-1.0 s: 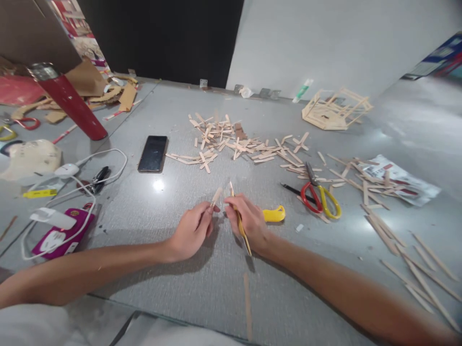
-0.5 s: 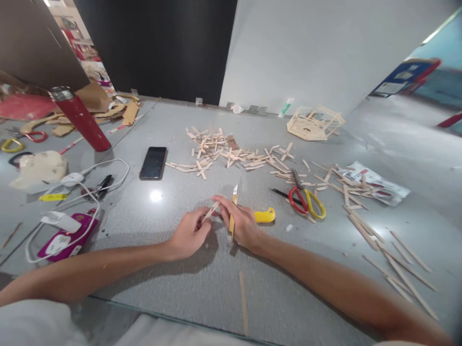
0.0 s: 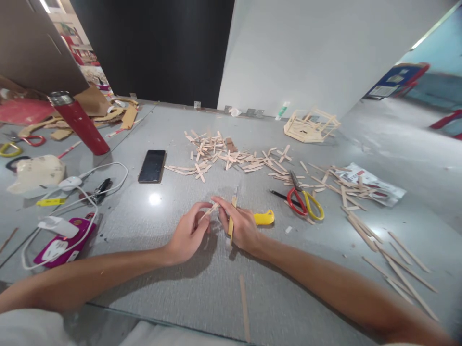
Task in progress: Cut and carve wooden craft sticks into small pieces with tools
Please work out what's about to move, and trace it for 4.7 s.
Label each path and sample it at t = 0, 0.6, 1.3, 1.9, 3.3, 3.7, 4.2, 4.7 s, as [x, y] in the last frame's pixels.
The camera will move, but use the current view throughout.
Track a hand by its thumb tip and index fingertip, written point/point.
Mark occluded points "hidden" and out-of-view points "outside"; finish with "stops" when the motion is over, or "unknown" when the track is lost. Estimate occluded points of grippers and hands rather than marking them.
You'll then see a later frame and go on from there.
slim yellow craft knife: [232, 221] [231, 221] [230, 221] [232, 219] [251, 217] stops
long wooden craft stick: hidden hidden hidden hidden [201, 176] [212, 190] [223, 213] [223, 213]
left hand: [211, 214]/[213, 209] [210, 214]/[213, 215] [210, 213]/[212, 216] [209, 211]/[210, 210] [202, 172]/[201, 171] [200, 181]/[199, 179] [208, 170]/[204, 175] [209, 176]/[208, 180]
right hand: [221, 211]/[211, 199] [221, 212]/[211, 201] [220, 214]/[209, 198] [225, 207]/[214, 193] [244, 206]/[234, 202] stops

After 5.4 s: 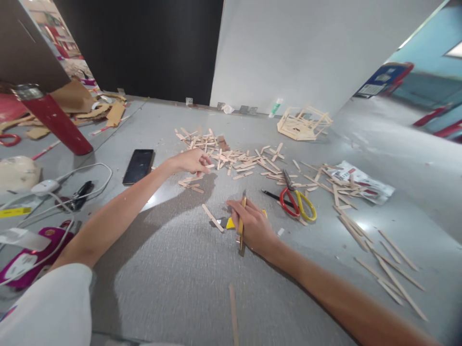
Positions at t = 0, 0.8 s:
left hand: [212, 174]/[214, 166] [171, 172]/[171, 168]

